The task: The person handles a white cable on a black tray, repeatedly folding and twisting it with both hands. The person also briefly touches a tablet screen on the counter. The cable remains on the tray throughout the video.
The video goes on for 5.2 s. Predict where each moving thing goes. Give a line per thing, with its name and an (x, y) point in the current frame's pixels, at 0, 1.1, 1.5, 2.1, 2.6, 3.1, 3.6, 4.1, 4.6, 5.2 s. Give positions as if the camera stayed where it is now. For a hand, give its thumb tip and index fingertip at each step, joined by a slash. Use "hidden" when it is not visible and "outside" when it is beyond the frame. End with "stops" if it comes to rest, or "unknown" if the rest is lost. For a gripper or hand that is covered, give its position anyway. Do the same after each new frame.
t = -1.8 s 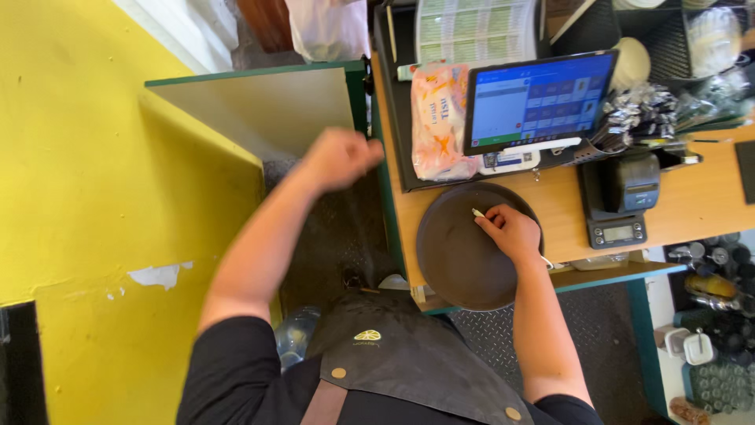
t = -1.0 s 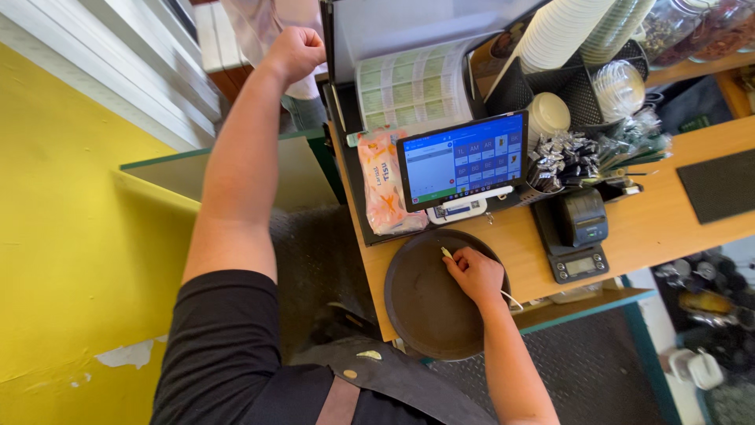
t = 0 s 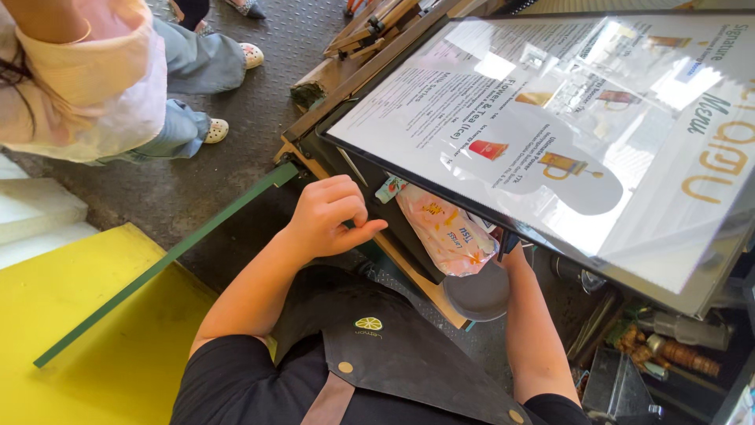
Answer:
white charging cable: hidden hidden (503, 281) (583, 305) (564, 330) (577, 345) (584, 351) (557, 366) (539, 351) (521, 305)
left hand: (386, 223)/(352, 219) (367, 222)/(401, 166) (418, 369)/(414, 366) (553, 377)/(554, 365) (526, 327)/(540, 311) (561, 346)/(559, 341) (565, 349)/(565, 344) (546, 360)/(550, 353) (504, 398)/(502, 387) (325, 201)/(334, 196)
right hand: (477, 238)/(485, 228) (479, 249)/(491, 243) (493, 286)/(503, 279) (568, 348)/(574, 332) (574, 349)/(573, 338) (583, 338)/(573, 336) (590, 341)/(580, 339) (557, 357)/(545, 346) (535, 329)/(532, 324) (517, 280)/(521, 294)

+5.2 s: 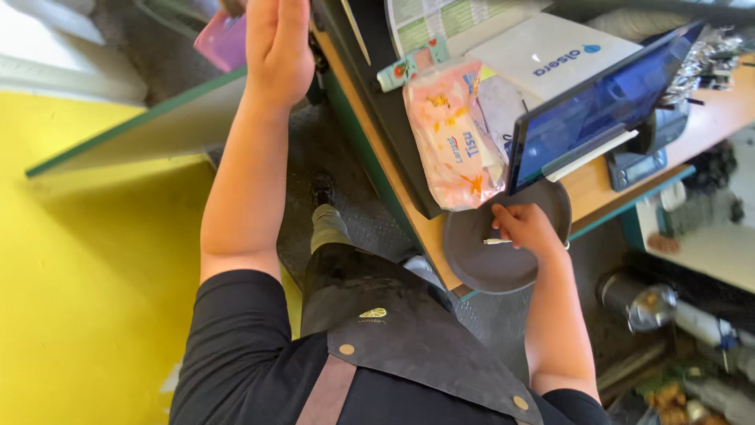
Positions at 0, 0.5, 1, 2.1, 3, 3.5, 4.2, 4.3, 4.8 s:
white charging cable: (500, 241) (498, 285) (498, 285) (498, 285) (514, 263) (531, 266) (554, 276) (552, 277) (589, 277)
left hand: outside/(314, 10) outside outside (326, 204)/(332, 216) (519, 285)/(522, 275) (545, 292)/(544, 282) (543, 295)/(541, 297) (537, 292)/(537, 294) (551, 300)/(555, 293)
right hand: (500, 212)/(502, 228) (498, 223)/(501, 234) (514, 218)/(512, 224) (476, 244)/(473, 270) (549, 290)/(542, 283) (554, 286)/(551, 279) (589, 280)/(580, 283) (586, 280)/(576, 282) outside

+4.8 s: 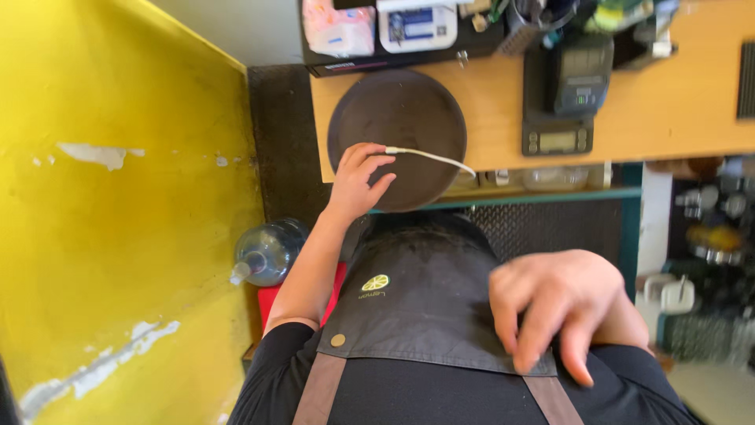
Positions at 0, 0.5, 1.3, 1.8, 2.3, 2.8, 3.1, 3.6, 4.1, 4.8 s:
white charging cable: (432, 156) (420, 173) (420, 173) (420, 173) (420, 173) (420, 173) (415, 173) (409, 177) (405, 176) (401, 175)
left hand: (390, 177)/(389, 160) (421, 208)/(423, 211) (491, 246)/(492, 236) (468, 239)/(462, 224) (455, 244)/(456, 232) (466, 224)/(470, 205) (455, 191)/(452, 177) (447, 194)/(445, 180) (441, 190)/(443, 178) (438, 186)/(440, 179)
right hand: (573, 362)/(524, 346) (511, 317)/(498, 307) (478, 244)/(458, 228) (468, 243)/(450, 216) (452, 237)/(455, 231) (470, 209)/(463, 191) (463, 197)/(454, 171) (462, 205)/(449, 172) (456, 196)/(448, 173) (460, 195)/(449, 178)

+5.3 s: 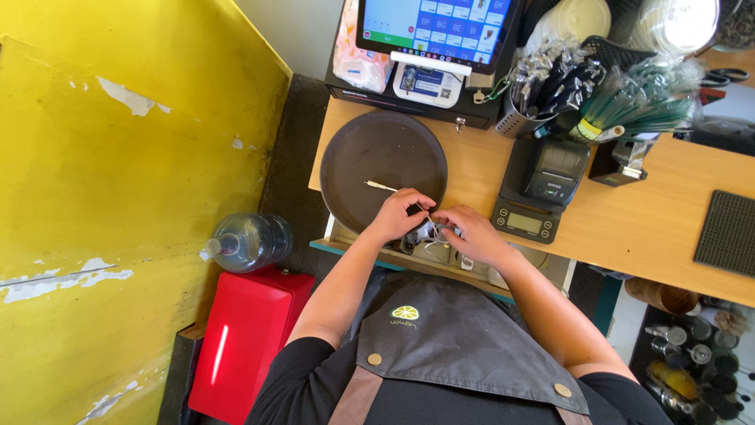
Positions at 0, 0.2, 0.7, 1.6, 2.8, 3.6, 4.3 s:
white charging cable: (399, 192) (398, 194) (394, 190) (432, 211) (422, 205) (411, 215) (433, 213)
left hand: (426, 214)/(430, 205) (426, 216)/(431, 206) (423, 223)/(429, 211) (421, 210)/(421, 204) (411, 203)/(411, 198) (411, 200)/(416, 190) (425, 210)/(426, 200)
right hand: (444, 233)/(435, 216) (442, 233)/(435, 218) (435, 228)/(436, 221) (453, 218)/(450, 216) (435, 230)/(435, 217) (429, 235)/(431, 226) (436, 224)/(440, 217)

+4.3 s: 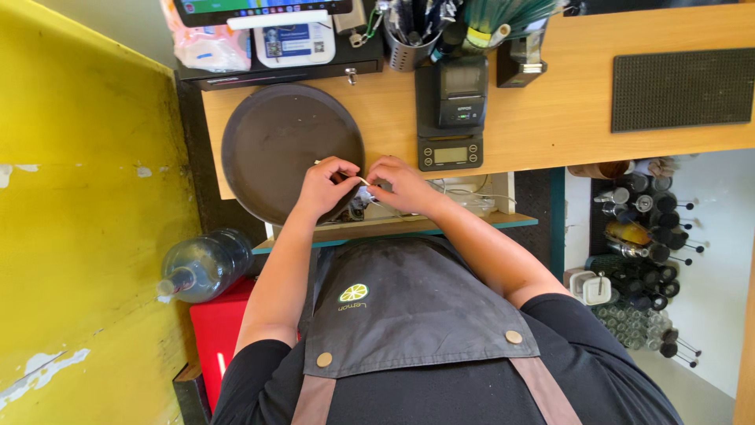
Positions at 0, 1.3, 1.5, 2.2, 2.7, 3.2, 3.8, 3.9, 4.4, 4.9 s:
left hand: (357, 180)/(354, 170) (346, 169)/(343, 161) (349, 171)/(346, 161) (347, 178)/(348, 168) (347, 172)/(347, 164) (354, 170)/(355, 163) (355, 171)/(357, 165) (353, 172)/(355, 167) stops
right hand: (370, 192)/(372, 183) (385, 216)/(372, 202) (383, 213)/(371, 200) (451, 124)/(448, 108) (420, 76)/(426, 27) (428, 48)/(441, 17) (444, 42)/(440, 15) (445, 58)/(443, 26) (359, 185)/(358, 172) (364, 185)/(362, 179)

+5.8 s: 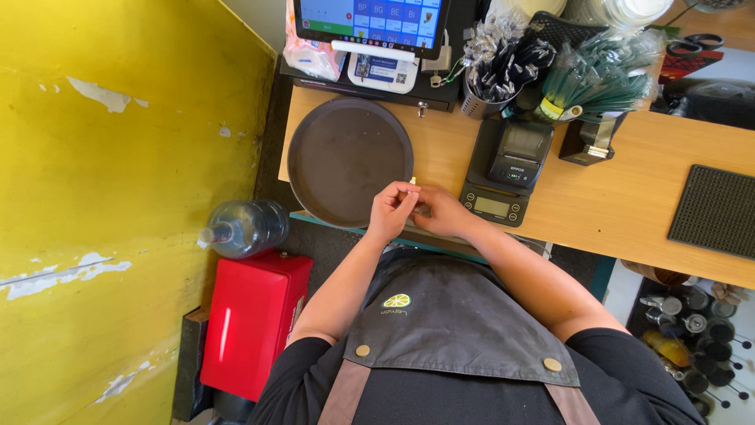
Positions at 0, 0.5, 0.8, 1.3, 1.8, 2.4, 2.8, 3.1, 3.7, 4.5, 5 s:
white charging cable: (413, 183) (405, 189) (399, 194) (403, 193) (392, 190) (391, 192) (395, 190) (396, 190) (395, 190) (395, 194) (399, 190)
left hand: (414, 196)/(417, 192) (414, 207)/(417, 203) (395, 195)/(400, 193) (394, 201)/(392, 195) (386, 195)/(390, 189) (390, 196)/(389, 189) (391, 194)/(390, 192) (392, 194)/(390, 191) (391, 195)/(391, 190) (392, 198)/(390, 193) (398, 190)/(398, 186)
right hand: (412, 217)/(406, 202) (403, 216)/(402, 208) (396, 203)/(399, 187) (404, 196)/(403, 191) (404, 194)/(398, 182) (403, 196)/(396, 189) (403, 191)/(396, 186) (405, 186)/(394, 187) (409, 187)/(396, 189) (404, 195)/(407, 193) (412, 196)/(408, 189)

